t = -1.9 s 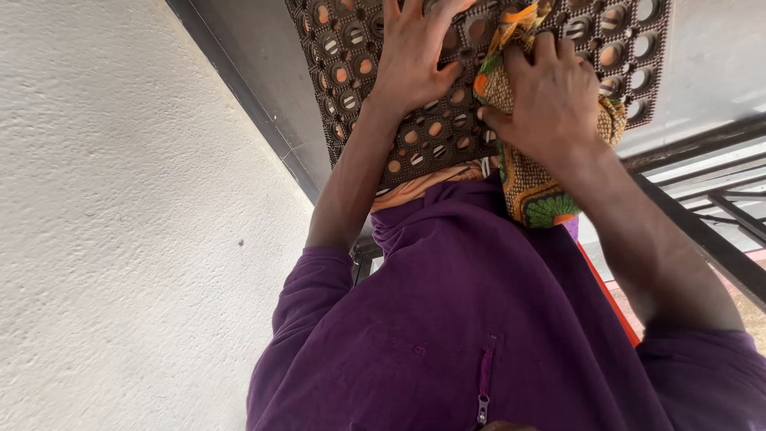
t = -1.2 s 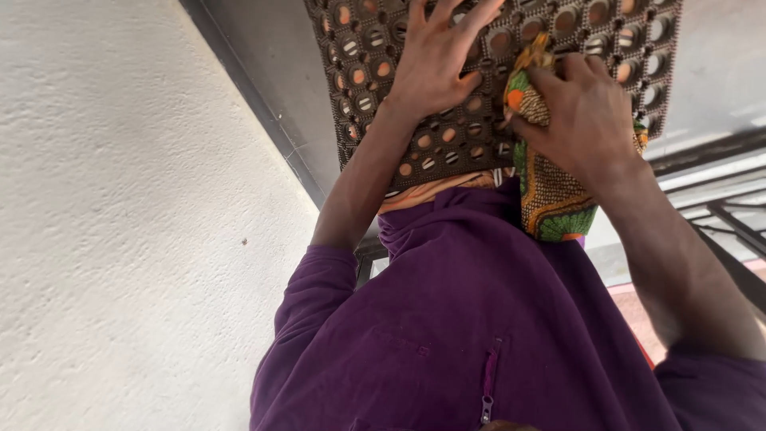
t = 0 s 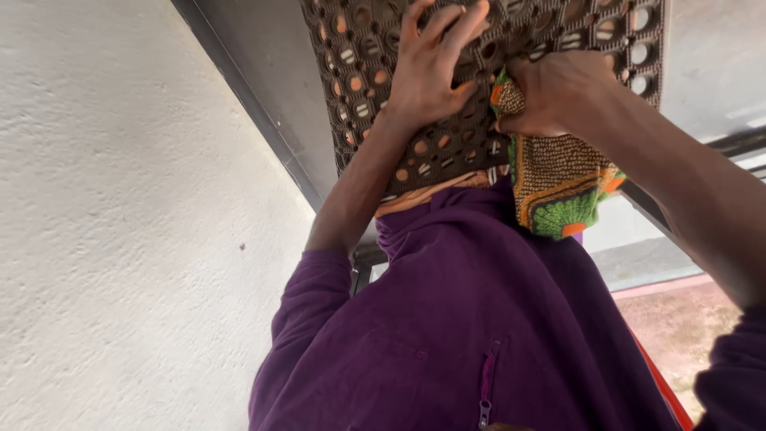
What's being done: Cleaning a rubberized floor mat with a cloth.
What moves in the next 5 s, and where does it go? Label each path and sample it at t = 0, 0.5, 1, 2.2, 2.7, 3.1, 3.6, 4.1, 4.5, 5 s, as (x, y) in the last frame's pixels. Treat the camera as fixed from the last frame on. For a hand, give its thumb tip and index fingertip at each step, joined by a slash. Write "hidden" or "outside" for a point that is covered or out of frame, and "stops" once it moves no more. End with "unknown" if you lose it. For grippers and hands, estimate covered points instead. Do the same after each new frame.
orange and green patterned cloth: (555, 162) (540, 139) (558, 139) (532, 132) (529, 131) (526, 117) (593, 105) (534, 132) (540, 112) (543, 127)
brown perforated rubber mat: (481, 66) (477, 59) (483, 49) (479, 51) (476, 54) (485, 53) (468, 56) stops
left hand: (469, 68)/(480, 5) (462, 58)/outside (473, 50)/outside (457, 54)/outside (458, 35)/(488, 9) (468, 40)/(500, 7) (448, 32)/outside (449, 58)/outside stops
right hand: (500, 129)/(529, 80) (512, 159)/(558, 59) (506, 110)/(506, 68) (513, 91)/(537, 51) (517, 80)/(537, 44) (522, 57)/(536, 34) (629, 65)/(635, 36) (505, 105)/(527, 69) (575, 72)/(591, 17) (592, 62)/(571, 27)

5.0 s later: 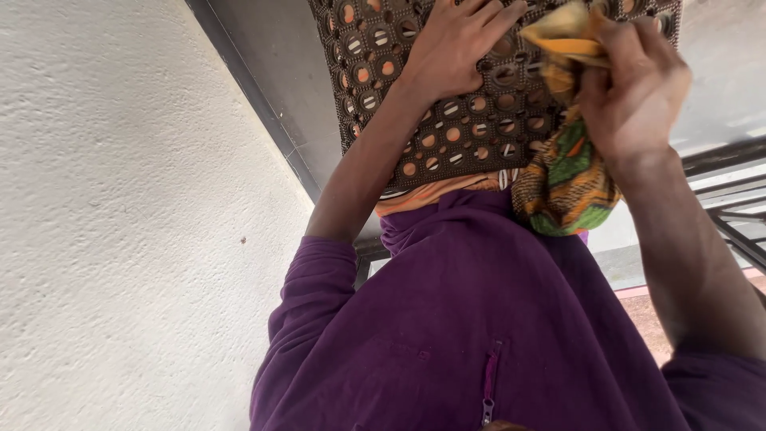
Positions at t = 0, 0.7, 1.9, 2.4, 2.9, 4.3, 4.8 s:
orange and green patterned cloth: (567, 138) (558, 169) (559, 173) (577, 146) (551, 159) (540, 145) (549, 161)
brown perforated rubber mat: (493, 60) (492, 61) (502, 67) (493, 73) (501, 73) (512, 71) (508, 61)
left hand: (469, 60)/outside (471, 63)/outside (476, 54)/(527, 15) (465, 57)/(513, 16) (477, 62)/(534, 15) (504, 45)/(543, 27) (502, 40)/(545, 23)
right hand: (622, 75)/(604, 38) (551, 87)/(535, 77) (532, 118)/(538, 74) (563, 131)/(591, 62) (543, 94)/(556, 80) (547, 75)/(555, 47) (545, 113)/(547, 94)

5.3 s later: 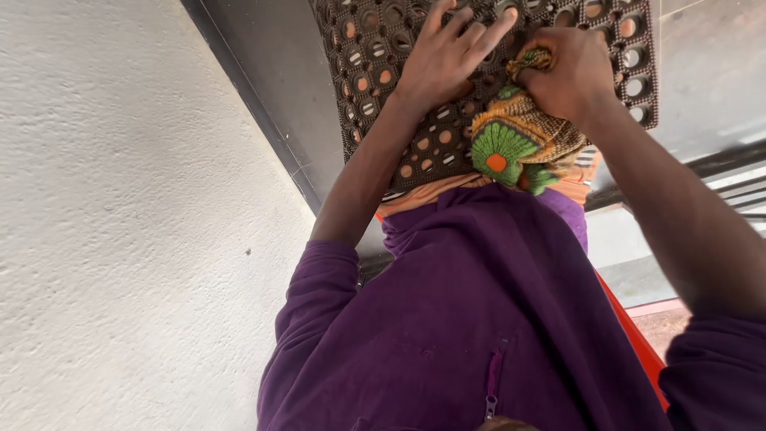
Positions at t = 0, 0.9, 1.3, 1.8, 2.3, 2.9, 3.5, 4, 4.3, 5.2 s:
orange and green patterned cloth: (529, 134) (521, 113) (525, 119) (498, 141) (565, 49) (600, 110) (563, 103) (525, 101) (532, 133) (578, 117)
brown perforated rubber mat: (488, 66) (499, 46) (498, 47) (478, 49) (470, 33) (466, 46) (467, 56) (466, 56) (457, 35) (457, 35)
left hand: (471, 42)/(507, 15) (483, 44)/(519, 21) (478, 49)/(515, 17) (486, 49)/(517, 31) (466, 28)/(494, 9) (441, 40)/(479, 11) (440, 57)/(487, 2) (443, 79)/(472, 10) (430, 50)/outside (502, 94)/(506, 52)
right hand: (521, 80)/(523, 55) (521, 80)/(526, 49) (517, 83)/(512, 59) (501, 123)/(515, 71) (563, 106)/(534, 52) (612, 93)/(571, 68) (602, 113)/(598, 94) (553, 87)/(543, 68) (503, 79)/(504, 48) (507, 79)/(509, 22)

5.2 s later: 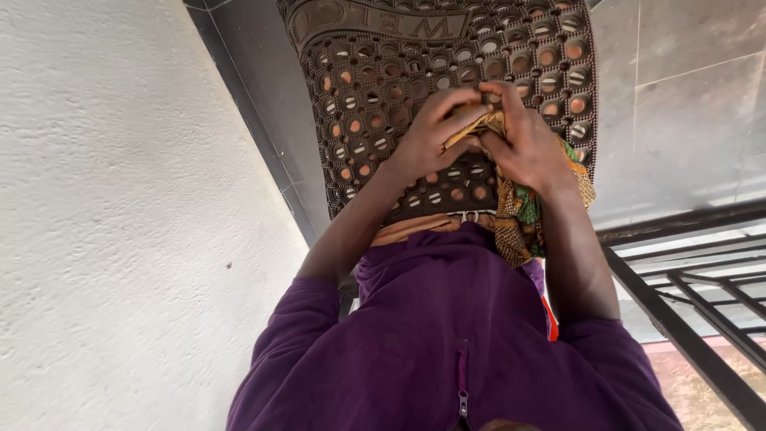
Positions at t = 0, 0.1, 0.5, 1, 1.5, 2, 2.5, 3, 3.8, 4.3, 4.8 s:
orange and green patterned cloth: (522, 192) (528, 192) (521, 204) (509, 205) (493, 216) (495, 222) (483, 222) stops
left hand: (480, 146)/(486, 112) (472, 142)/(479, 119) (463, 129)/(467, 143) (469, 130)/(467, 131) (467, 141)/(469, 118) (475, 127)/(488, 123) (490, 138)/(519, 154) (510, 121)/(526, 137) (524, 135)/(517, 139) (519, 135)/(527, 132) (512, 134)/(534, 126)
right hand: (485, 135)/(489, 89) (488, 136)/(485, 92) (479, 147)/(478, 121) (474, 143)/(479, 125) (472, 139)/(474, 126) (484, 160)/(488, 110) (457, 177)/(466, 177) (483, 163)/(479, 165) (530, 128)/(501, 117) (528, 118)/(522, 75) (557, 111)/(533, 88)

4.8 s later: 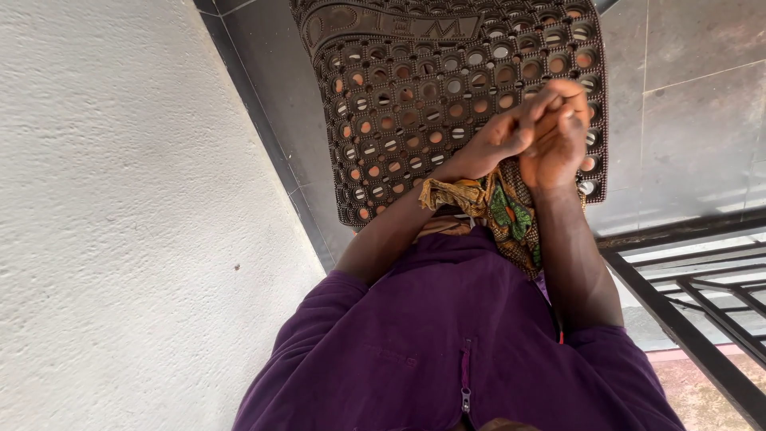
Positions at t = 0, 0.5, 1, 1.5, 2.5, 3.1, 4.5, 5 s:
left hand: (524, 134)/(546, 126) (541, 124)/(549, 121) (538, 139)/(548, 137) (464, 106)/(504, 119) (462, 87)/(512, 63) (487, 79)/(560, 64) (467, 115)/(477, 130) (451, 132)/(453, 141)
right hand: (571, 111)/(547, 88) (570, 105)/(550, 83) (530, 121)/(518, 101) (485, 136)/(478, 97) (485, 133)/(480, 127) (536, 133)/(476, 92) (577, 111)/(546, 78) (571, 116)/(534, 82)

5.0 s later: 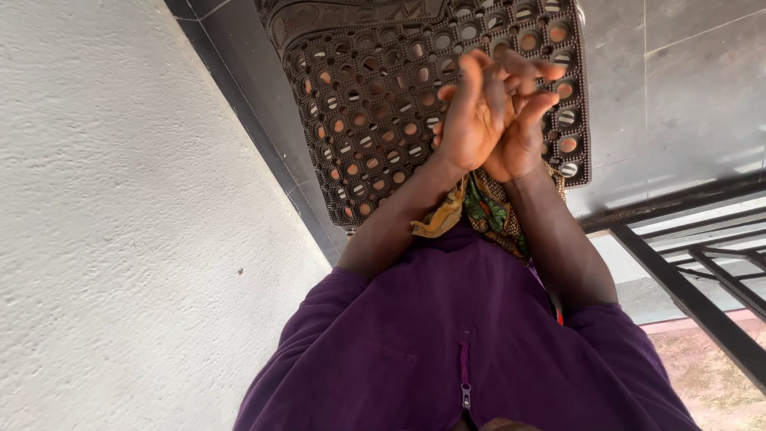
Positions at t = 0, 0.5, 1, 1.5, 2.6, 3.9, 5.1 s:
orange and green patterned cloth: (485, 210) (485, 210) (485, 210) (485, 210) (497, 188) (478, 202) (490, 191)
left hand: (434, 124)/(436, 134) (474, 121)/(488, 119) (436, 89)/(478, 114) (439, 106)/(450, 112) (418, 144)/(430, 81) (434, 144)/(418, 109) (441, 143)/(428, 97)
right hand: (554, 100)/(514, 66) (522, 99)/(475, 79) (515, 100)/(512, 49) (516, 101)/(529, 95) (456, 137)/(454, 121) (460, 157)/(459, 118) (465, 134)/(465, 114)

